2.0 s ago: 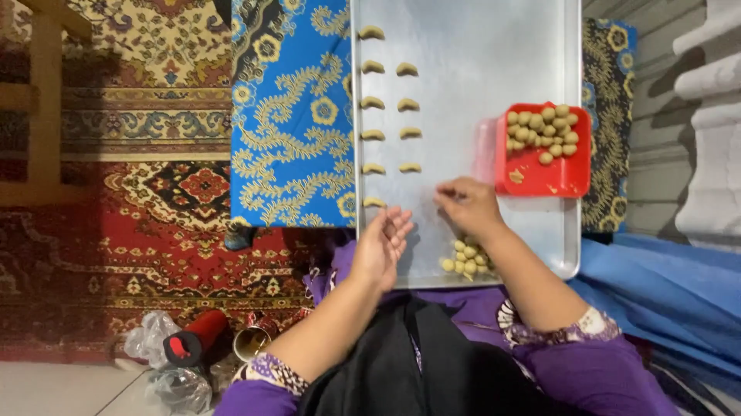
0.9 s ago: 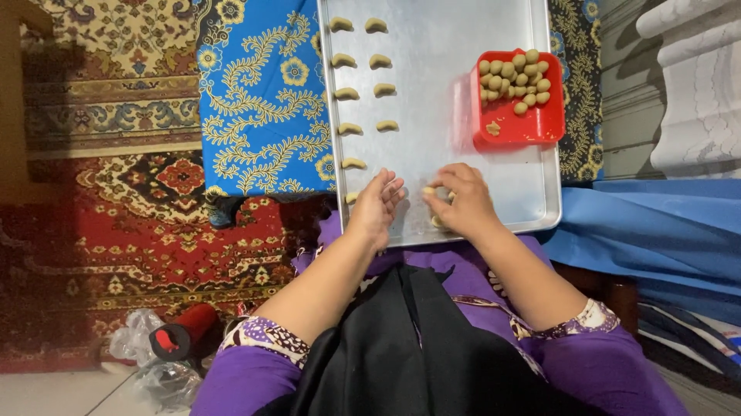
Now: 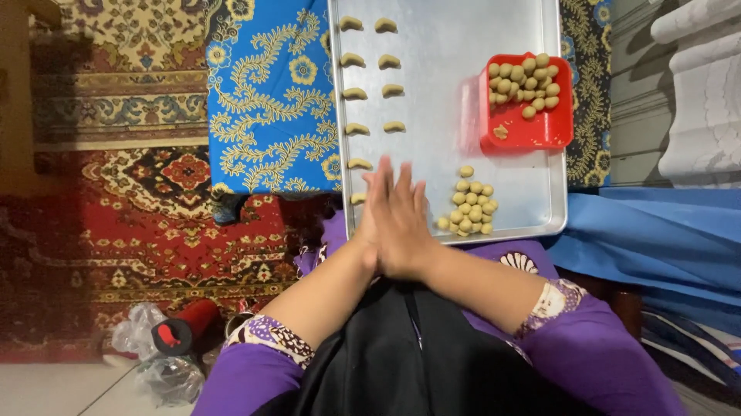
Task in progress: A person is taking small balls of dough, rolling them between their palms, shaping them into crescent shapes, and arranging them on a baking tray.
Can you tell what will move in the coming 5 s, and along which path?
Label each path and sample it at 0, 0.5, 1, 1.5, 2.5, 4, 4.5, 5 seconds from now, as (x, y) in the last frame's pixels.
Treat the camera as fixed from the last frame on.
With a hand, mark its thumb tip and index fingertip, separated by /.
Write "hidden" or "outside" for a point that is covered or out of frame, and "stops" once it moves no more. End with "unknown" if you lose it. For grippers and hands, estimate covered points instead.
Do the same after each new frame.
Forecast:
left hand: (371, 212)/(396, 166) (350, 171)/(417, 159) (365, 176)/(424, 174) (371, 170)/(432, 173) (353, 172)/(412, 160) (359, 169)/(415, 144) (361, 169)/(420, 162) (361, 173)/(421, 180)
right hand: (381, 243)/(399, 164) (370, 227)/(408, 161) (389, 186)/(430, 133) (370, 228)/(410, 150) (371, 234)/(408, 161) (380, 232)/(405, 160) (375, 254)/(398, 165) (379, 225)/(408, 145)

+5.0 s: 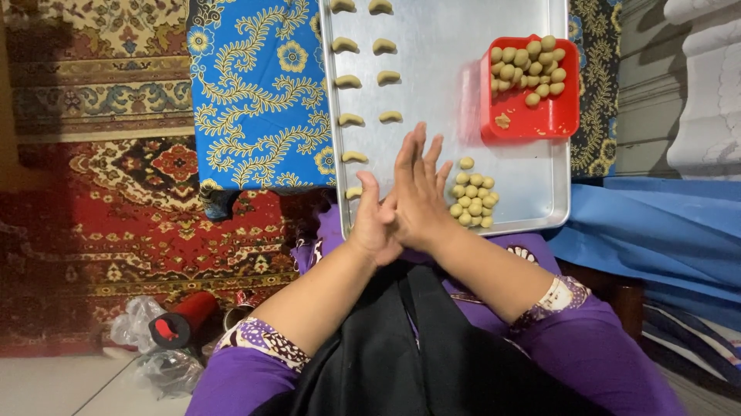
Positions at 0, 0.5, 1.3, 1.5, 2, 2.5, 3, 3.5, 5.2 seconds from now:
small dough piece: hidden (395, 207) (400, 182) (401, 176) (392, 156) stops
left hand: (356, 168)/(420, 174) (342, 168)/(398, 156) (392, 171)/(390, 162) (354, 158)/(358, 155) (346, 156)/(345, 144) (350, 157)/(352, 144) (350, 156)/(353, 145) (347, 156)/(350, 144) (414, 216)/(405, 190)
right hand: (375, 225)/(407, 138) (392, 226)/(398, 190) (399, 211)/(399, 214) (400, 180)/(402, 170) (393, 159)/(396, 147) (391, 160)/(395, 146) (402, 171)/(411, 141) (463, 171)/(473, 157) (358, 238)/(357, 176)

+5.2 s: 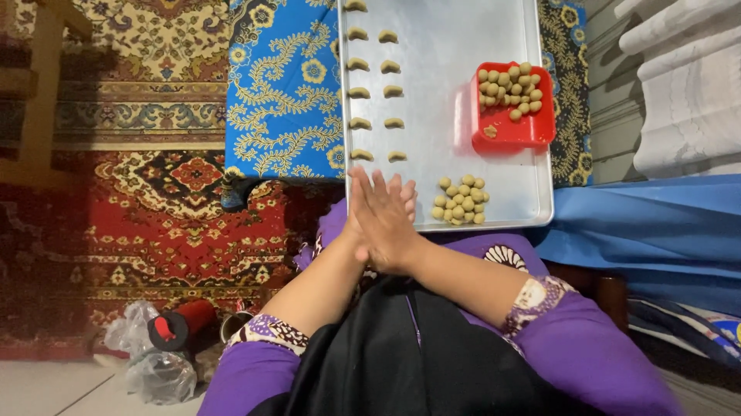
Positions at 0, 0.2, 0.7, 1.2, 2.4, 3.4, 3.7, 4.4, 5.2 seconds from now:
left hand: (412, 199)/(404, 180) (363, 163)/(414, 162) (364, 176)/(395, 173) (362, 171)/(397, 166) (363, 160)/(400, 162) (369, 169)/(403, 165) (367, 168)/(404, 166) (342, 162)/(403, 156) (346, 165)/(405, 155)
right hand: (363, 213)/(364, 157) (377, 198)/(392, 144) (356, 221)/(378, 165) (362, 200)/(386, 151) (366, 201)/(389, 150) (363, 222)/(382, 152) (369, 189)/(404, 134) (370, 238)/(390, 160) (370, 241)/(386, 171)

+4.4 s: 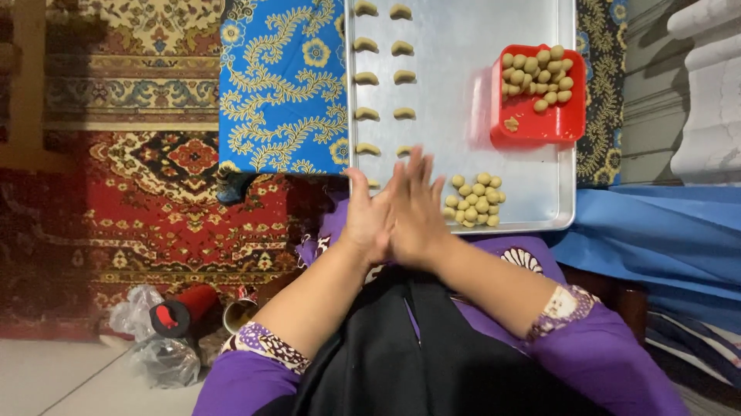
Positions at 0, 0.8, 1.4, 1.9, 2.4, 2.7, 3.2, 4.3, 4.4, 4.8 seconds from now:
left hand: (346, 166)/(414, 157) (351, 171)/(417, 158) (354, 186)/(408, 166) (365, 175)/(416, 171) (368, 198)/(419, 166) (365, 173)/(417, 159) (367, 176)/(424, 167) (352, 191)/(395, 162) (354, 186)/(404, 155) (352, 186)/(404, 156)
right hand: (375, 252)/(399, 165) (375, 256)/(395, 179) (395, 207)/(427, 134) (384, 181)/(422, 131) (383, 229)/(410, 141) (376, 207)/(424, 136) (395, 201)/(423, 130) (380, 257)/(405, 161) (378, 211)/(422, 138) (389, 200)/(425, 132)

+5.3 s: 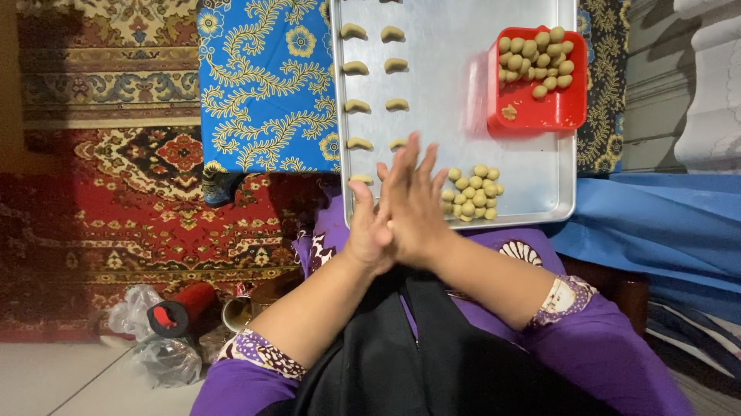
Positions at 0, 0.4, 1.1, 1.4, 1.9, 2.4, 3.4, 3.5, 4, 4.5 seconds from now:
small dough piece: hidden (392, 212) (394, 229) (404, 205) (416, 173) (400, 174) (400, 171) (401, 171) (407, 174) (407, 174)
small dough piece: (454, 173) (454, 173) (454, 173) (454, 173) hidden hidden hidden hidden (452, 172) (376, 207)
left hand: (346, 178)/(393, 148) (344, 175)/(414, 166) (376, 170)/(381, 150) (402, 184)/(403, 164) (347, 163)/(346, 152) (344, 166)/(348, 153) (345, 166)/(354, 155) (346, 166)/(354, 155) (346, 165)/(357, 153) (363, 164)/(398, 164)
right hand: (373, 228)/(409, 138) (417, 197)/(416, 125) (398, 230)/(395, 224) (402, 226)/(405, 234) (417, 179)/(421, 171) (404, 182)/(407, 173) (400, 180)/(405, 170) (400, 182)/(407, 169) (444, 175)/(452, 167) (377, 214)/(374, 197)

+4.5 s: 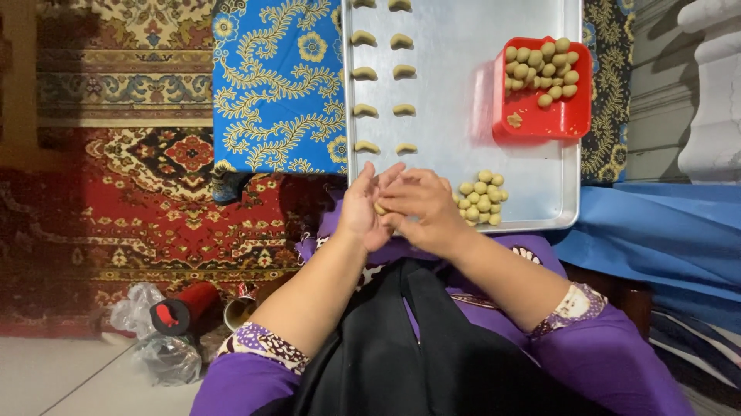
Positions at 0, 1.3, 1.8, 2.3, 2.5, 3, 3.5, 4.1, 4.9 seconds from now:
left hand: (368, 167)/(402, 168) (364, 168)/(405, 162) (372, 168)/(409, 158) (365, 167)/(404, 156) (363, 174)/(403, 163) (360, 173)/(402, 165) (365, 174)/(402, 166) (379, 172)/(416, 163) (383, 166)/(429, 166)
right hand: (382, 215)/(379, 199) (368, 184)/(409, 125) (361, 239)/(393, 150) (371, 249)/(392, 169) (373, 200)/(406, 132) (367, 248)/(391, 159) (368, 262)/(393, 173) (383, 191)/(416, 126) (376, 209)/(409, 146)

